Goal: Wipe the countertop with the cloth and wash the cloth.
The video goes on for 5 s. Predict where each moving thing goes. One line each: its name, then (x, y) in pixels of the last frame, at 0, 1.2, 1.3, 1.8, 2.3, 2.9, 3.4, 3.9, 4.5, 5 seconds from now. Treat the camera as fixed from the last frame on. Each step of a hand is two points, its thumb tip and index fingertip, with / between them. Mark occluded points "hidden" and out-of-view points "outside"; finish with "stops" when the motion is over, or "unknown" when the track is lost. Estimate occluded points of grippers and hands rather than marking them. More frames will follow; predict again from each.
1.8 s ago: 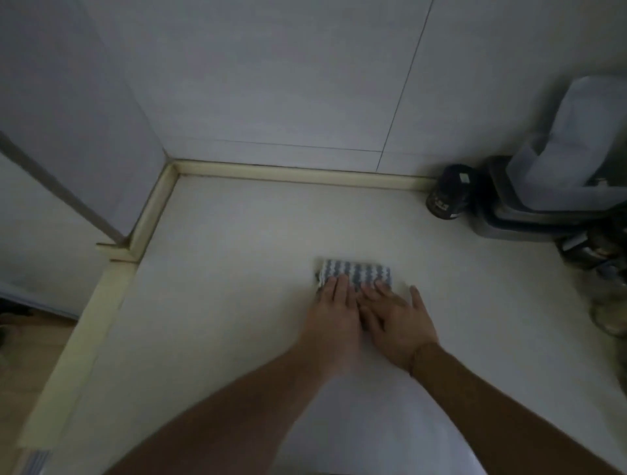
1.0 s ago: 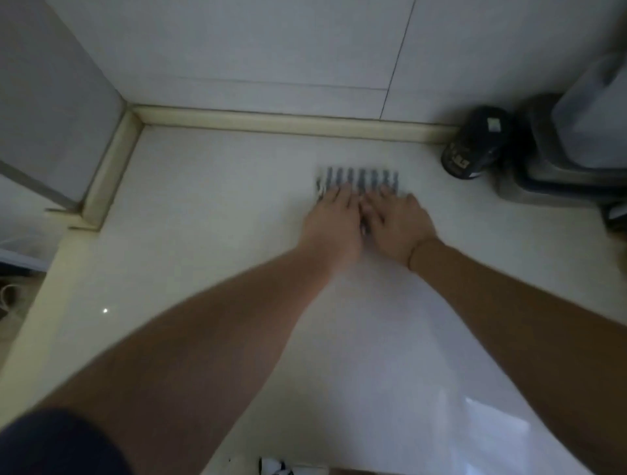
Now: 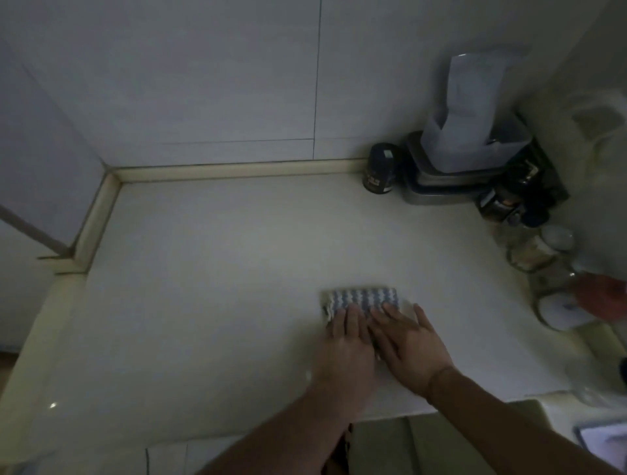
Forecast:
grey and white striped cloth: (362, 303) (382, 306) (390, 340) (426, 307) (400, 208) (464, 245) (531, 361) (442, 359) (105, 380) (78, 347)
left hand: (368, 374)/(354, 343) (387, 358)/(372, 319) (399, 420)/(378, 368) (436, 359)/(420, 343) (408, 227)/(398, 208) (468, 274)/(468, 246) (530, 409)/(515, 390) (448, 430)/(440, 404) (105, 441)/(123, 402) (58, 401)/(86, 375)
right hand: (375, 331)/(364, 314) (400, 343)/(385, 326) (415, 393)/(400, 377) (451, 332)/(425, 309) (413, 221)/(404, 212) (471, 252)/(476, 266) (543, 381)/(530, 372) (456, 409)/(448, 395) (97, 432)/(119, 418) (74, 386)/(95, 380)

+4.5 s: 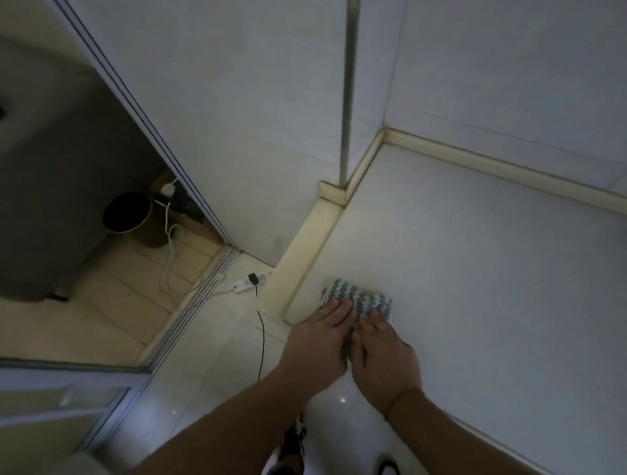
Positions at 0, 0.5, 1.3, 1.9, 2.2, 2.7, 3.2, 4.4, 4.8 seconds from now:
grey and white striped cloth: (358, 302) (336, 264) (413, 150) (355, 269) (354, 305) (461, 224) (495, 180) (607, 247) (616, 214)
left hand: (350, 348)/(356, 325) (323, 297)/(331, 287) (408, 168)/(403, 167) (340, 296)/(345, 283) (336, 346)/(343, 329) (450, 246)/(449, 240) (487, 198)/(486, 190) (594, 263)/(586, 255) (608, 227)/(591, 221)
right hand: (354, 339)/(354, 335) (336, 293)/(336, 294) (418, 156)/(420, 169) (354, 305)/(353, 298) (353, 340)/(347, 341) (466, 247)/(456, 239) (505, 190)/(499, 200) (626, 269)/(602, 257) outside/(619, 221)

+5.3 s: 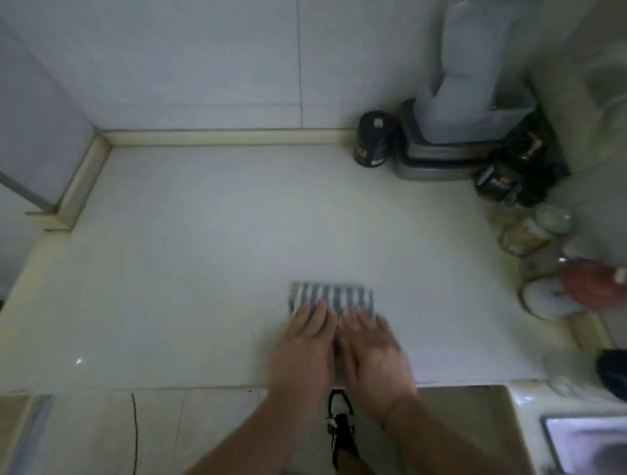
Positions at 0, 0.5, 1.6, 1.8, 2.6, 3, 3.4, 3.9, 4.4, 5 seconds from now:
grey and white striped cloth: (333, 300) (383, 224) (494, 343) (494, 359) (366, 363) (235, 368) (163, 371) (49, 374) outside (46, 240)
left hand: (332, 347)/(331, 328) (381, 250)/(377, 242) (475, 391)/(472, 364) (479, 385)/(489, 365) (350, 389)/(361, 373) (215, 379)/(231, 371) (141, 379)/(158, 370) (20, 384)/(43, 370) outside (28, 240)/(39, 226)
right hand: (345, 337)/(339, 328) (389, 242)/(382, 237) (491, 387)/(486, 363) (502, 402)/(498, 374) (383, 378)/(382, 365) (253, 381)/(248, 364) (186, 379)/(176, 362) (75, 378)/(66, 371) outside (54, 263)/(63, 248)

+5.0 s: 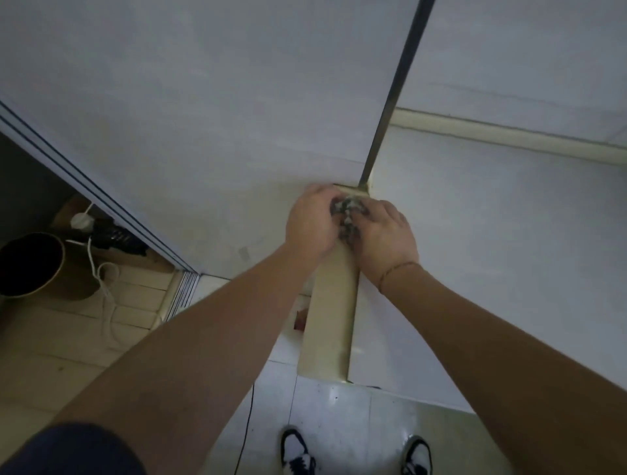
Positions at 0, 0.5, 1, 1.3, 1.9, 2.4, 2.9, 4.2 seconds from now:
grey and white striped cloth: (348, 215) (333, 291) outside outside outside outside outside outside
left hand: (334, 213)/(343, 199) (324, 290)/(327, 291) (335, 474)/(340, 466) outside/(576, 466) outside outside outside outside
right hand: (354, 242)/(358, 228) (348, 309)/(344, 293) outside outside/(611, 472) outside outside outside outside

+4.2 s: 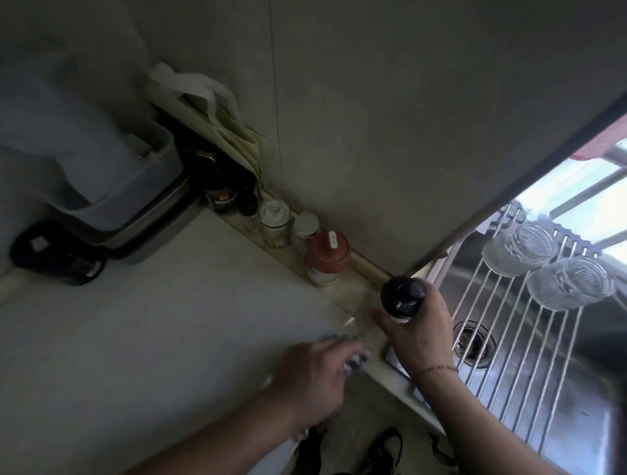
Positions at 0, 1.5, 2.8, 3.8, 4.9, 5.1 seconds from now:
grey and white striped cloth: (348, 358) hidden (331, 368) (401, 400) outside (484, 452)
clear shaker bottle with black lid: (400, 303) (370, 308) (395, 301) (378, 288) stops
white bottle with red lid: (326, 258) (359, 251) (326, 259) stops
roll-up metal drying rack: (509, 338) (509, 338) (509, 338) (509, 338) (541, 360) (534, 355)
left hand: (341, 370)/(367, 346) (338, 308)/(344, 310) (344, 341)/(351, 342) (382, 426)/(409, 400) outside/(531, 446) (475, 472)/(482, 444)
right hand: (372, 310)/(405, 283) (343, 265)/(360, 220) (378, 325)/(411, 275) outside outside/(619, 438) outside/(605, 425)

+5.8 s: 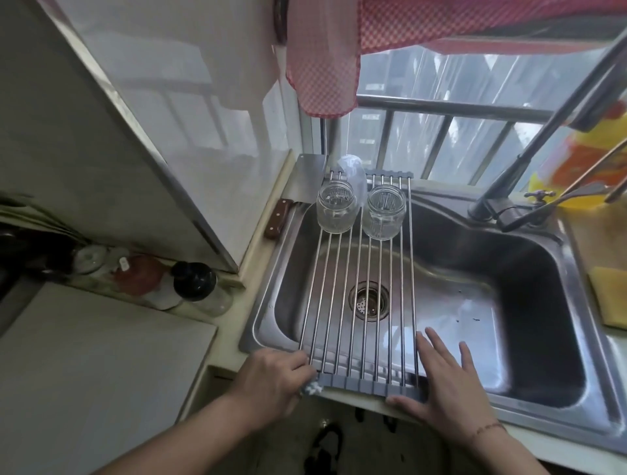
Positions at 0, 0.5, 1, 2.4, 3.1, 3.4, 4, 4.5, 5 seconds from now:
grey and white striped cloth: (311, 388) (275, 377) (276, 379) (432, 422) outside outside outside outside outside
roll-up metal drying rack: (362, 286) (344, 286) (340, 283) (373, 284) stops
left hand: (292, 400)/(307, 383) (269, 382)/(282, 369) (271, 375)/(283, 366) (415, 419)/(410, 402) outside outside outside outside outside
right hand: (384, 388)/(417, 357) (349, 390)/(392, 362) (357, 396)/(388, 325) (463, 453)/(440, 416) outside outside outside outside outside

